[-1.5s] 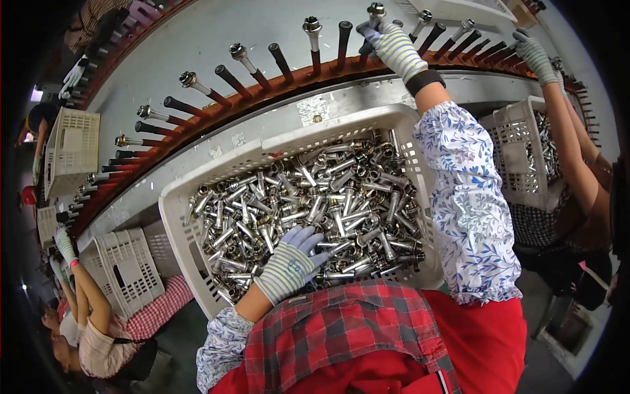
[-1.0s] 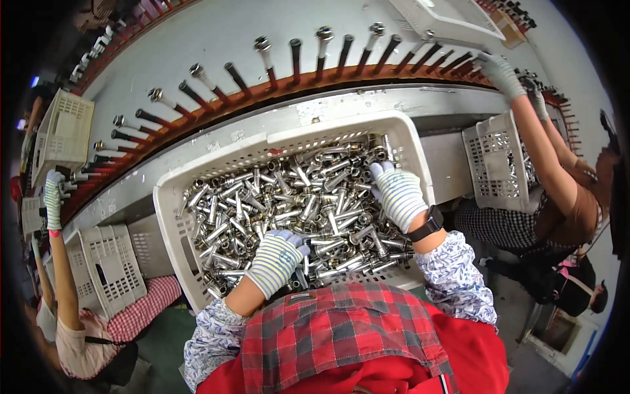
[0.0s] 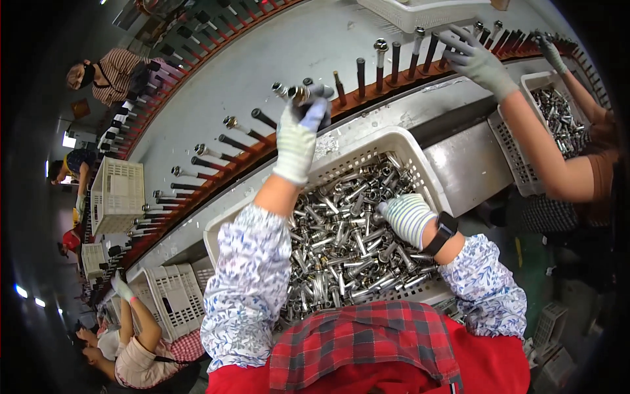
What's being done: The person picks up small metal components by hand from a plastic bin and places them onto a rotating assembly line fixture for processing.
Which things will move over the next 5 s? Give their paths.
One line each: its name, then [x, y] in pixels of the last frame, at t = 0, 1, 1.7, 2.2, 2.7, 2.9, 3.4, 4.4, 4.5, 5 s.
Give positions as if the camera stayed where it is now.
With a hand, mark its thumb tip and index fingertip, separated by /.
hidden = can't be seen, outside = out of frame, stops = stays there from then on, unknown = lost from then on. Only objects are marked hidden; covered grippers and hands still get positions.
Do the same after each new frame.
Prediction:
chrome tube fitting: [299, 96] [227, 136] [227, 136] hidden hidden hidden hidden hidden hidden hidden
chrome tube fitting: [383, 208] [367, 50] [308, 89] [308, 89] [308, 89] [308, 89] [308, 89] hidden hidden hidden
handful of chrome tube fittings: hidden hidden hidden [329, 240] [332, 222] [335, 232] [298, 186] [244, 119] [229, 143] [296, 270]
chrome tube fitting: hidden hidden hidden hidden hidden hidden hidden [379, 188] [398, 110] [333, 65]
left hand: [322, 99]/[321, 92] [331, 234]/[335, 219] [362, 250]/[363, 241] [332, 258]/[331, 232] [342, 224]/[341, 207] [336, 241]/[339, 213] [336, 257]/[346, 241] [265, 115]/[259, 111] [248, 137]/[243, 131] [301, 271]/[305, 257]
right hand: [391, 211]/[390, 211] [356, 48]/[358, 55] [372, 233]/[366, 221] [368, 227]/[369, 224] [342, 218]/[340, 216] [339, 222]/[339, 231] [348, 266]/[344, 252] [365, 210]/[355, 179] [382, 120]/[383, 103] [328, 76]/[332, 63]

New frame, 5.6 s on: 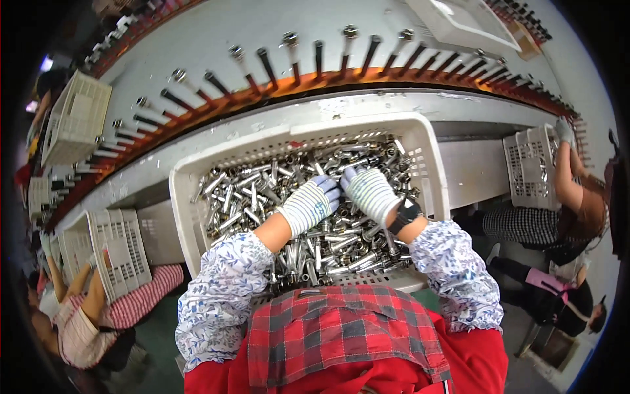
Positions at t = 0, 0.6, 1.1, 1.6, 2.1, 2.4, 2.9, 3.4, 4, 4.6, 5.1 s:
chrome tube fitting: hidden hidden [298, 96] [239, 46] [160, 92] [160, 92] hidden hidden hidden hidden hidden
handful of chrome tube fittings: hidden hidden [345, 169] [451, 86] [367, 48] [361, 70] [425, 34] [363, 41] hidden hidden hidden
handful of chrome tube fittings: hidden hidden hidden hidden hidden hidden hidden hidden hidden [312, 125] [258, 38]
left hand: [328, 205]/[335, 202] [294, 219]/[291, 213] [310, 115]/[307, 99] [241, 57]/[239, 52] [250, 145]/[248, 125] [326, 226]/[338, 211] [296, 222]/[315, 205] [278, 227]/[293, 212] [332, 210]/[330, 203] [333, 143]/[335, 136] [288, 39]/[286, 32]
right hand: [350, 186]/[351, 180] [348, 163]/[349, 159] [352, 179]/[349, 173] [430, 81]/[427, 74] [348, 50]/[353, 46] [347, 70]/[347, 61] [406, 38]/[408, 40] [370, 174]/[368, 161] [369, 198]/[370, 191] [376, 232]/[375, 230] [397, 200]/[388, 179]

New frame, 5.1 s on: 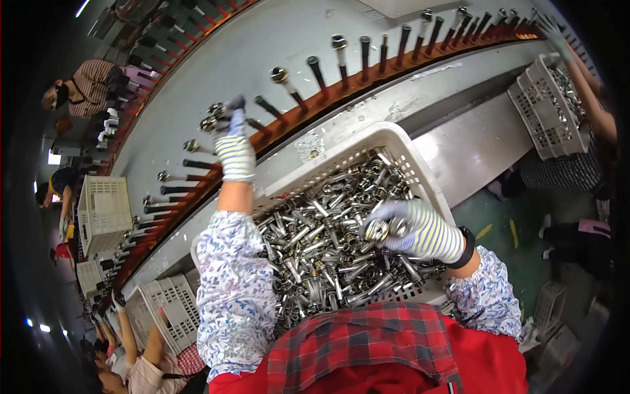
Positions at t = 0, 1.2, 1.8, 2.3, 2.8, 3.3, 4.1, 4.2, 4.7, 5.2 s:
handful of chrome tube fittings: [214, 119] [231, 270] hidden hidden hidden hidden hidden hidden hidden hidden
handful of chrome tube fittings: [386, 230] [383, 80] [346, 55] [333, 63] hidden hidden hidden hidden hidden hidden
handful of chrome tube fittings: hidden hidden hidden hidden hidden [299, 263] [199, 147] [200, 148] [189, 240] [220, 259]
chrome tube fitting: hidden hidden hidden hidden hidden hidden [453, 162] [456, 159] [302, 69] [252, 118]
left hand: [239, 108]/[235, 100] [245, 266]/[251, 257] [307, 283]/[316, 269] [315, 289]/[311, 277] [300, 277]/[300, 273] [306, 275]/[299, 263] [214, 135]/[210, 133] [212, 137]/[209, 135] [202, 230]/[196, 215] [228, 250]/[231, 233]
right hand: [382, 238]/[371, 219] [353, 85]/[349, 76] [335, 74]/[336, 71] [365, 223]/[365, 220] [369, 219]/[365, 211] [379, 206]/[374, 185] [442, 174]/[441, 148] [443, 173]/[442, 149] [304, 89]/[305, 75] [292, 145]/[284, 126]

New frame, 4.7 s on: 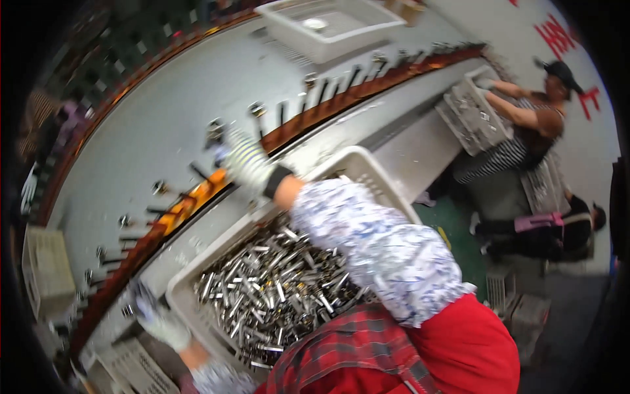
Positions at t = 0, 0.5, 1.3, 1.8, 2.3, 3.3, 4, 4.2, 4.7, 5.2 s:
handful of chrome tube fittings: [129, 309] [161, 326] [249, 230] [157, 170] hidden hidden hidden hidden hidden hidden
chrome tube fitting: [216, 132] [169, 189] hidden hidden hidden hidden hidden hidden hidden hidden
chrome tube fitting: hidden hidden hidden [394, 204] [364, 202] [131, 201] hidden hidden hidden hidden
chrome tube fitting: hidden hidden hidden hidden hidden [395, 188] [309, 168] [191, 143] [147, 207] [124, 233]
chrome tube fitting: hidden hidden hidden hidden hidden hidden [403, 226] [389, 185] [345, 85] [243, 114]
left hand: [138, 300]/[131, 283] [166, 317]/[165, 300] [276, 210]/[264, 196] [176, 161]/[175, 156] [368, 237]/[343, 202] [155, 199]/[146, 195] [299, 176]/[293, 160] [200, 144]/[189, 137] [158, 202]/[151, 198] [329, 250]/[320, 229]
right hand: [219, 151]/[221, 135] [209, 216]/[200, 196] [399, 229]/[394, 217] [400, 206]/[397, 193] [377, 220]/[372, 209] [383, 214]/[362, 213] [397, 204]/[369, 208] [401, 198]/[366, 200] [335, 82]/[320, 81] [251, 135]/[252, 129]

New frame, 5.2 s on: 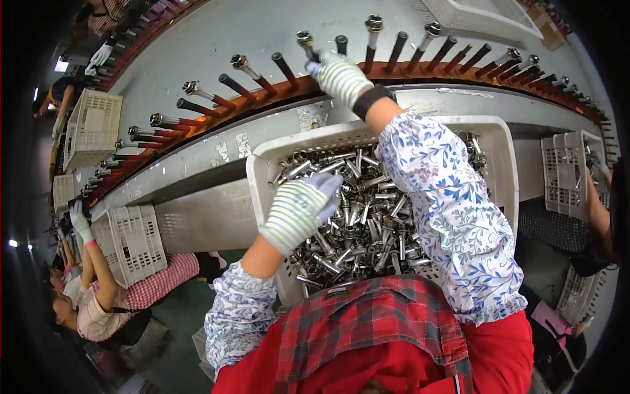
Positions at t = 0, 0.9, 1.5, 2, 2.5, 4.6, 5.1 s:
chrome tube fitting: hidden hidden [235, 63] [213, 83] [213, 83] hidden hidden
chrome tube fitting: hidden hidden [476, 67] [384, 34] [292, 55] hidden hidden
handful of chrome tube fittings: hidden hidden hidden hidden hidden [389, 41] [487, 39]
left hand: [334, 201]/[336, 179] [311, 184]/[307, 159] [251, 66]/[250, 64] [304, 171]/[313, 154] [301, 217]/[302, 211] [328, 219]/[331, 197] [340, 218]/[337, 208]
right hand: [307, 66]/[314, 61] [371, 202]/[371, 184] [446, 58]/[439, 48] [371, 38]/[372, 31] [324, 104]/[327, 89] [373, 47]/[373, 39] [452, 38]/[451, 28]

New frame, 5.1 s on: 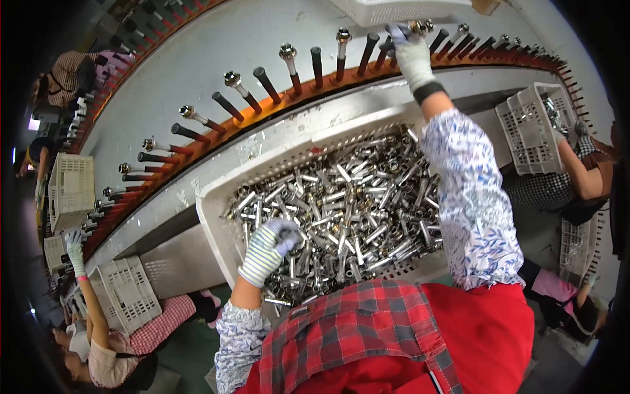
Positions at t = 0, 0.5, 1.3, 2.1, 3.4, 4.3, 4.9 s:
handful of chrome tube fittings: [420, 28] [359, 34] hidden hidden hidden hidden hidden
handful of chrome tube fittings: [294, 239] hidden hidden [282, 169] [153, 198] [252, 149] [235, 60]
handful of chrome tube fittings: hidden hidden hidden hidden [328, 53] [422, 77] hidden
left hand: [297, 238]/[294, 229] [296, 232]/[291, 222] [350, 238]/[339, 224] [304, 185]/[306, 171] [160, 176]/[158, 165] [286, 139]/[291, 123] [266, 60]/[265, 62]
right hand: [383, 36]/[382, 26] [345, 54]/[352, 50] [369, 204]/[370, 200] [349, 197]/[361, 192] [306, 63]/[304, 53] [393, 70]/[388, 65] [400, 24]/[401, 24]

